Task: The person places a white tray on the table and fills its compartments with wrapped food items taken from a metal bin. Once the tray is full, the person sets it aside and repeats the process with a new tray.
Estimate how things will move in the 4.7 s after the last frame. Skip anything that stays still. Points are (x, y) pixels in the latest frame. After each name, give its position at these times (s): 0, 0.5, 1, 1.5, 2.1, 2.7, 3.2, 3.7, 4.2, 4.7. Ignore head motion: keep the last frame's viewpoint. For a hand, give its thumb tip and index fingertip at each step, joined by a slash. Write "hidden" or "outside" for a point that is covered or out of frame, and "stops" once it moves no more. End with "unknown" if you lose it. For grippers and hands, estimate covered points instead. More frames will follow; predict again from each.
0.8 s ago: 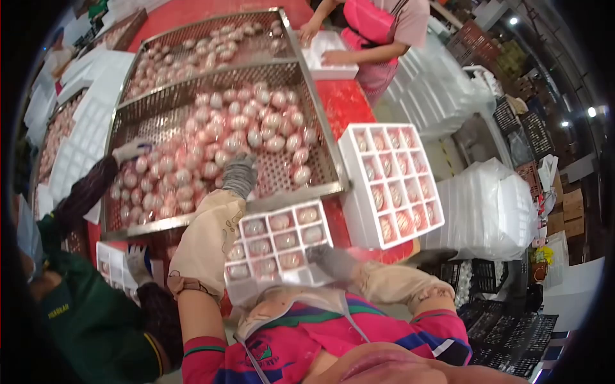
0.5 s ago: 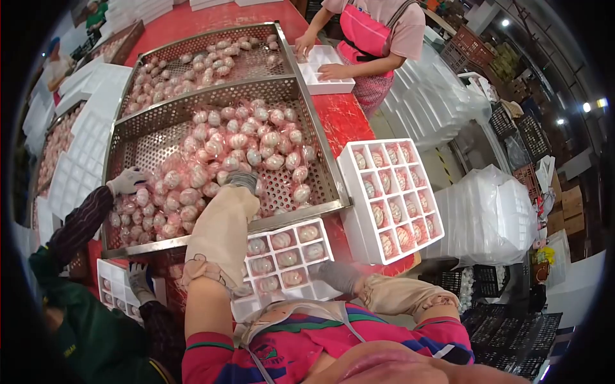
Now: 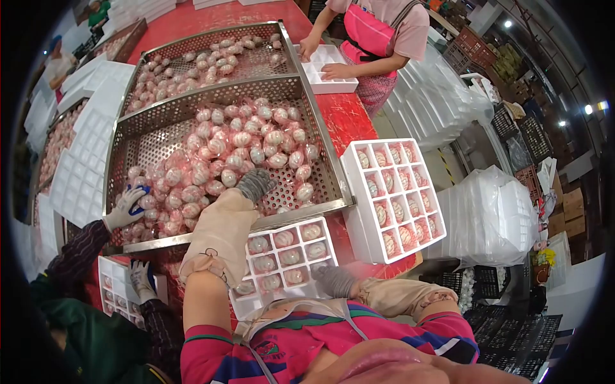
egg wrapped in red-printed plastic: hidden (264, 200) (259, 293) (244, 303) (251, 304) stops
egg wrapped in red-printed plastic: hidden hidden hidden hidden hidden hidden hidden hidden (228, 284) (256, 306)
left hand: (265, 183)/(269, 177) (269, 212)/(257, 195) (259, 308)/(263, 295) (246, 315)/(232, 305) (258, 314)/(241, 304) (249, 314)/(237, 303) (244, 312)/(240, 306) (240, 308)/(234, 304) (232, 307)/(215, 291) (272, 320)/(254, 308)
right hand: (320, 281)/(315, 273) (305, 254)/(304, 242) (265, 301)/(258, 284) (247, 298)/(250, 304) (253, 300)/(263, 311) (253, 311)/(251, 301) (228, 291)/(224, 285) (186, 193)/(187, 190) (233, 281)/(235, 278) (266, 306)/(266, 299)

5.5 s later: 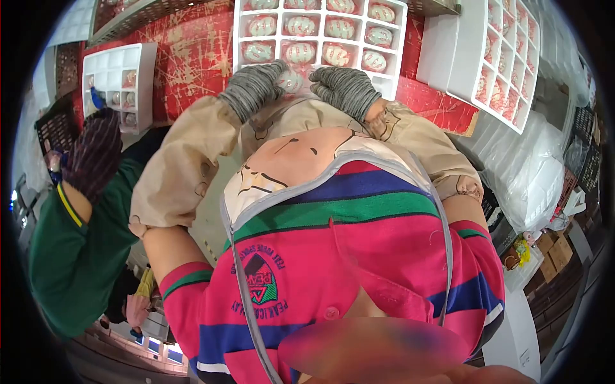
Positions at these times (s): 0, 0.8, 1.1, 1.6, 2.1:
egg wrapped in red-printed plastic: hidden hidden hidden outside (336, 41)
left hand: (285, 91)/(282, 68) (299, 83)/(294, 72) (300, 78)/(300, 74) (271, 76)/(265, 65) (314, 61)/(320, 52)
right hand: (316, 89)/(316, 77) (331, 35)/(330, 26) outside outside (328, 56)/(332, 28)

